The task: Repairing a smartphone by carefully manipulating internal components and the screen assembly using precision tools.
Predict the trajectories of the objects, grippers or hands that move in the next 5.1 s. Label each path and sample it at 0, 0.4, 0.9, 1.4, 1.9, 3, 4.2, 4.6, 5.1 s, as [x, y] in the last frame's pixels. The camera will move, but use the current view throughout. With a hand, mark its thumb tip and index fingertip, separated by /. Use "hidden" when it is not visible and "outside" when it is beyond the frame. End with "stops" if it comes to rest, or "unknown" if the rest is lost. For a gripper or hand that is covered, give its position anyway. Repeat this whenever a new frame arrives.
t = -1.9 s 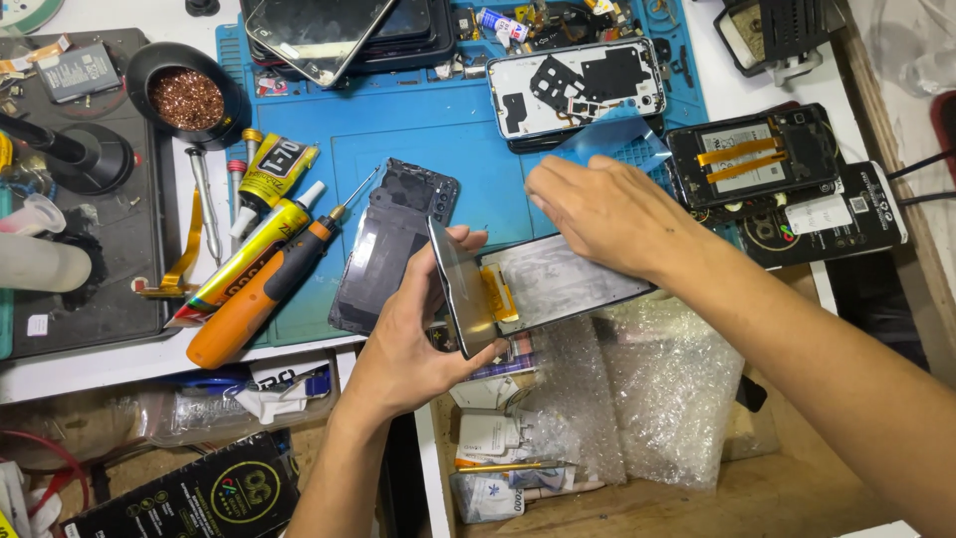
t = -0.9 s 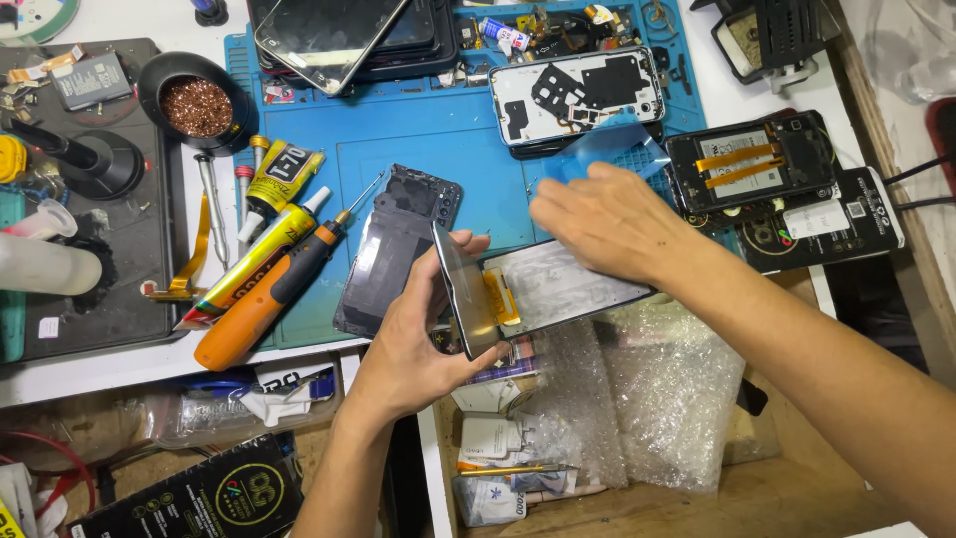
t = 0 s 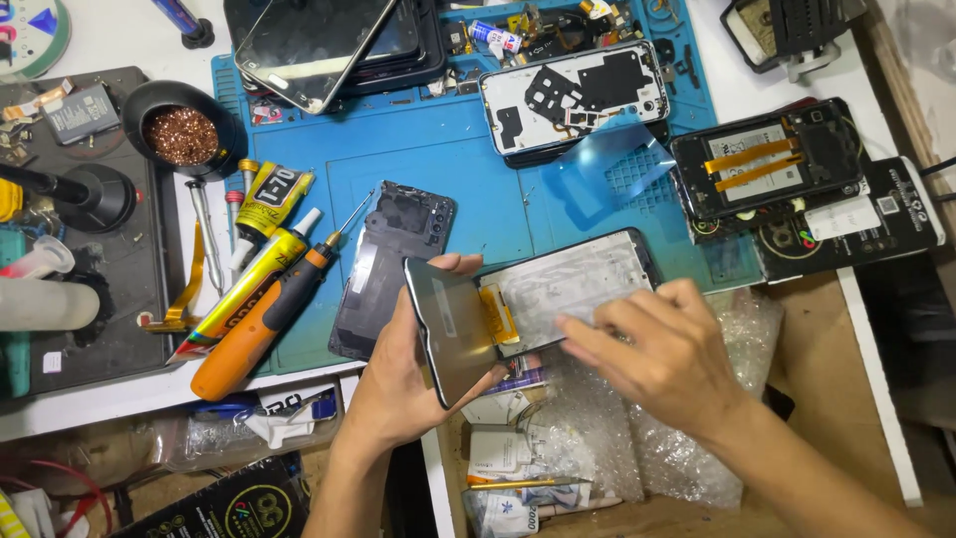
phone display panel with orange flex cable: [450, 329] [448, 346] [449, 344] [450, 342] [455, 338] [462, 317] [469, 286] [453, 302] [456, 324]
phone body with silver inner plate: [565, 290] [574, 287] [573, 284] [571, 286] [566, 284] [562, 296] [562, 290] [556, 279] [555, 271]
left hand: [505, 371]/[457, 261] [505, 370]/[462, 263] [505, 371]/[461, 264] [506, 372]/[464, 264] [505, 373]/[461, 262] [503, 374]/[456, 258] [499, 365]/[456, 234] [497, 358]/[449, 241] [494, 355]/[447, 244]
right hand: [565, 337]/[561, 321] [553, 334]/[551, 341] [557, 325]/[541, 340] [552, 329]/[535, 342] [547, 336]/[539, 343] [569, 334]/[561, 343] [565, 343]/[566, 336] [553, 327]/[531, 327] [549, 317]/[519, 323]

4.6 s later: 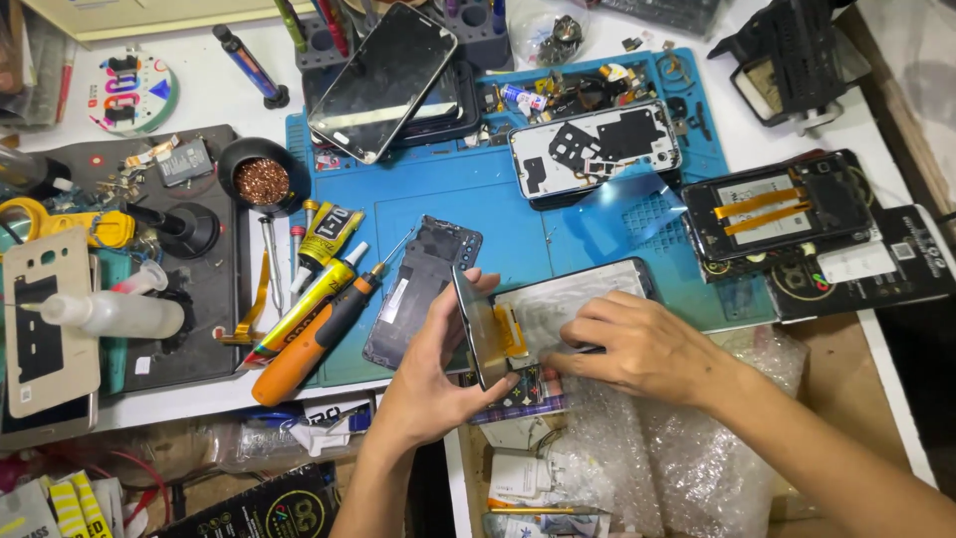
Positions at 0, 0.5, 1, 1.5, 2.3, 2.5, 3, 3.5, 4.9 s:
phone display panel with orange flex cable: [478, 327] [481, 347] [479, 348] [480, 345] [478, 337] [477, 337] [479, 335] [478, 335] [478, 321]

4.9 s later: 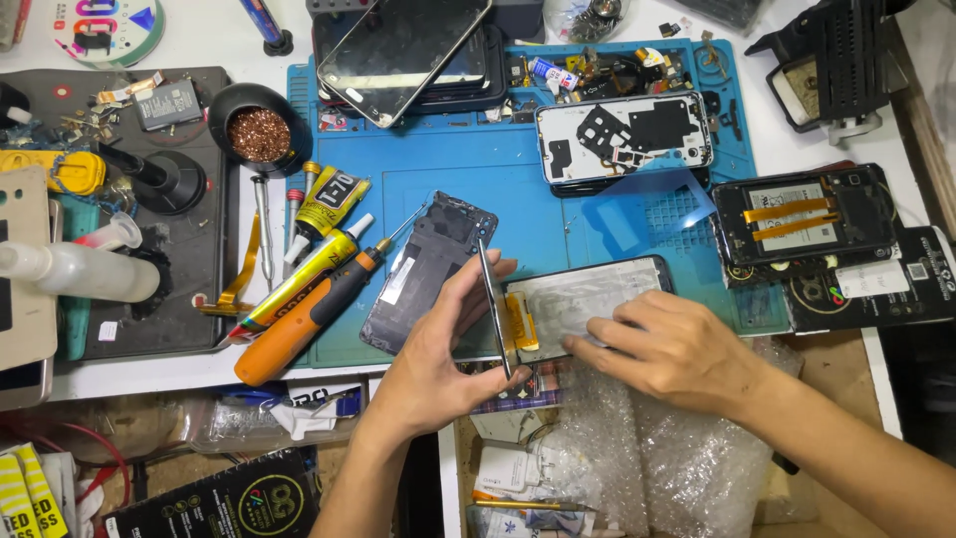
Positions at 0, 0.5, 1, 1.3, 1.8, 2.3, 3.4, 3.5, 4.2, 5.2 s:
right hand: [596, 334]/[572, 338] [561, 350]/[605, 355] [585, 330]/[563, 341] [552, 352]/[567, 344] [550, 354]/[566, 349] stops

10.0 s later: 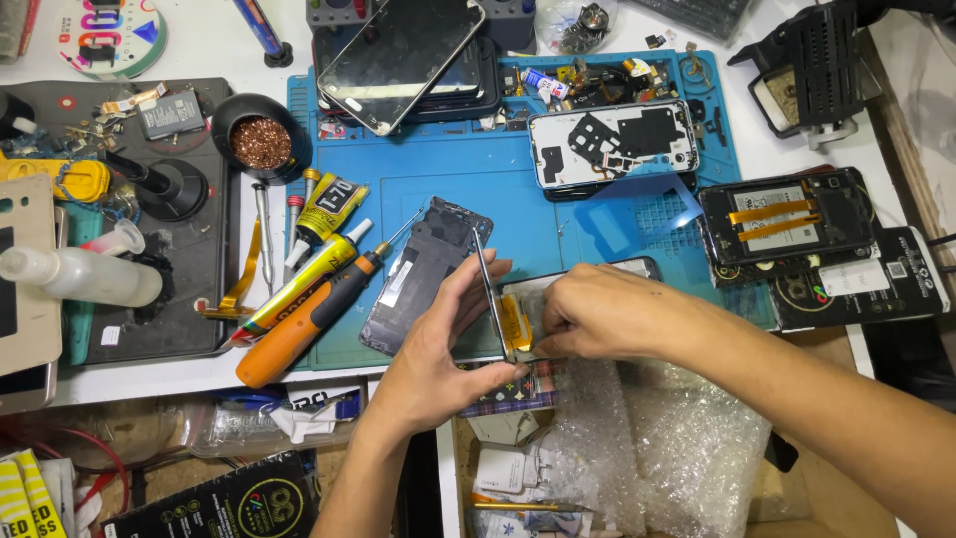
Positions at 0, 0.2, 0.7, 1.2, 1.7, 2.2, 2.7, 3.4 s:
right hand: [541, 353]/[564, 352] [546, 349]/[570, 352] [552, 338]/[599, 335] [572, 334]/[611, 350] [579, 360]/[552, 347] [582, 348]/[548, 347] [585, 357]/[559, 344] [541, 354]/[551, 348]

